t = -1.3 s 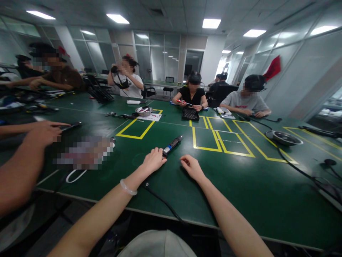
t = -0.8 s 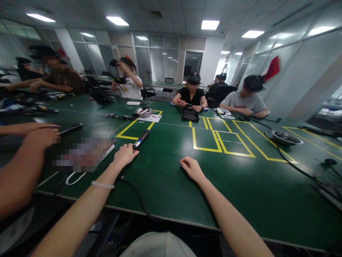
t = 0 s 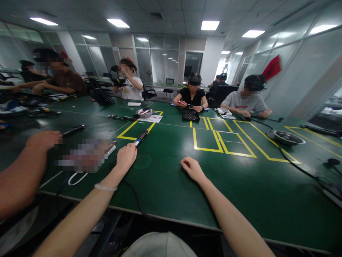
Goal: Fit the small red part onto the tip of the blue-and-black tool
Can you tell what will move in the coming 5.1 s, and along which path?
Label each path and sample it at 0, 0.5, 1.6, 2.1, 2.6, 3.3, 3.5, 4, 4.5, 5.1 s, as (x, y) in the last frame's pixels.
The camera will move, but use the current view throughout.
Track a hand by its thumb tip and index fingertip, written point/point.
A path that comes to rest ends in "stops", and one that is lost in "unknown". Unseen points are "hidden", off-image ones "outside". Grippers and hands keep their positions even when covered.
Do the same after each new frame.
blue-and-black corded electric screwdriver: (138, 141) (137, 141) (138, 142) (141, 142) (169, 150) (180, 153) (180, 153) (179, 152) (164, 147) (138, 142)
small red part: (154, 156) (178, 163) (180, 167) (180, 166) (179, 165) (176, 165) (176, 165) (177, 163) hidden hidden
left hand: (137, 149)/(135, 148) (180, 168)/(180, 164) (139, 150)/(134, 144) (142, 152)/(137, 148) (168, 163)/(165, 155) (177, 168)/(175, 159) (178, 169)/(175, 160) (178, 165)/(174, 160) (161, 159)/(157, 153) (137, 151)/(132, 148)

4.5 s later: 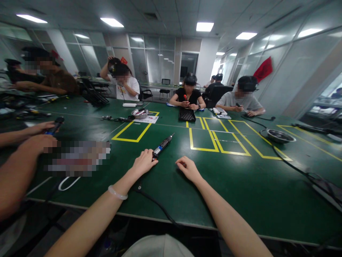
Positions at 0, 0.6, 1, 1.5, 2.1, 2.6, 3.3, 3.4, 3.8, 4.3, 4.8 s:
blue-and-black corded electric screwdriver: (160, 148) (133, 144) (133, 144) (132, 143) (132, 143) (132, 143) (140, 146) (146, 147) (171, 152) (176, 154) (176, 154)
small red part: hidden hidden hidden (145, 149) (176, 169) (176, 168) (176, 164) (175, 164) stops
left hand: (157, 160)/(153, 154) (132, 153)/(127, 149) (132, 155)/(130, 150) (146, 151)/(145, 151) (178, 172)/(175, 171) (146, 155)/(146, 146) (142, 157)/(138, 150) (148, 158)/(144, 151) (169, 168)/(167, 157) (173, 171)/(173, 159) (174, 168)/(173, 158)

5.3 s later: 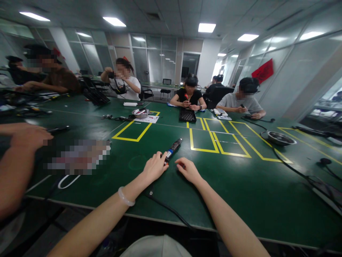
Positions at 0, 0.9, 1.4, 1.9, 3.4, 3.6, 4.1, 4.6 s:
blue-and-black corded electric screwdriver: (171, 152) (137, 142) (137, 143) (137, 143) (138, 143) (144, 144) (176, 152) (177, 154)
small red part: (159, 160) (136, 152) (157, 152) (175, 166) stops
left hand: (167, 165)/(167, 154) (136, 153)/(134, 148) (158, 155)/(158, 155) (178, 170)/(173, 170) (138, 153)/(133, 151) (146, 155)/(140, 152) (174, 167)/(170, 159) (175, 168)/(172, 159)

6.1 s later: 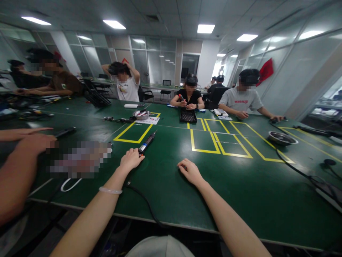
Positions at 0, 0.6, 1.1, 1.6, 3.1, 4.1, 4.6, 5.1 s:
blue-and-black corded electric screwdriver: (144, 147) (138, 145) (138, 145) (138, 144) (140, 145) (177, 155) (178, 156) (175, 154)
small red part: hidden (138, 153) (152, 158) (170, 165) (177, 167) (175, 168) (176, 167) hidden
left hand: (144, 156)/(139, 153) (138, 155)/(134, 149) (138, 153)/(136, 152) (173, 167)/(173, 166) (142, 157)/(138, 152) (177, 170)/(174, 162) (177, 168)/(174, 162) (172, 167)/(169, 160)

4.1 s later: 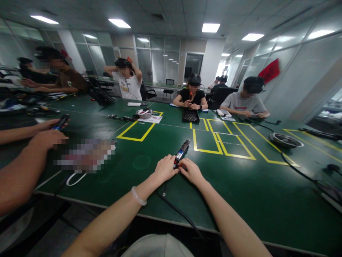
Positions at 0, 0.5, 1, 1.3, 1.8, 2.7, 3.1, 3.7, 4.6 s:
blue-and-black corded electric screwdriver: (180, 154) (181, 154) (177, 153) (162, 149) (138, 143) (137, 142) (137, 143) (137, 143) (140, 144)
small red part: (177, 166) (178, 166) hidden hidden hidden (138, 143) (180, 164) (182, 168) (180, 165)
left hand: (179, 169)/(176, 161) (180, 167)/(176, 161) (174, 166)/(171, 158) (159, 161)/(156, 154) (139, 152)/(133, 147) (141, 146)/(139, 146) (183, 168)/(181, 166) (182, 174)/(183, 170) (141, 154)/(136, 149)

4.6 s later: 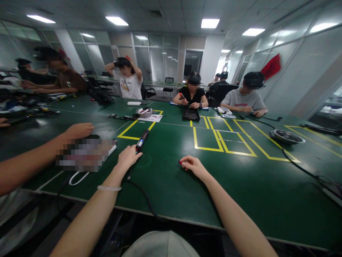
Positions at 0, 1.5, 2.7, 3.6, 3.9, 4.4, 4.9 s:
blue-and-black corded electric screwdriver: (141, 143) (182, 152) (140, 142) stops
small red part: (181, 163) (178, 163) hidden (166, 152) (184, 164) (184, 164) (182, 163)
left hand: (142, 152)/(137, 148) (180, 165)/(176, 159) (140, 150)/(135, 146) (167, 154)/(167, 154) (186, 164)/(185, 165) (174, 157)/(177, 152) (139, 152)/(135, 149)

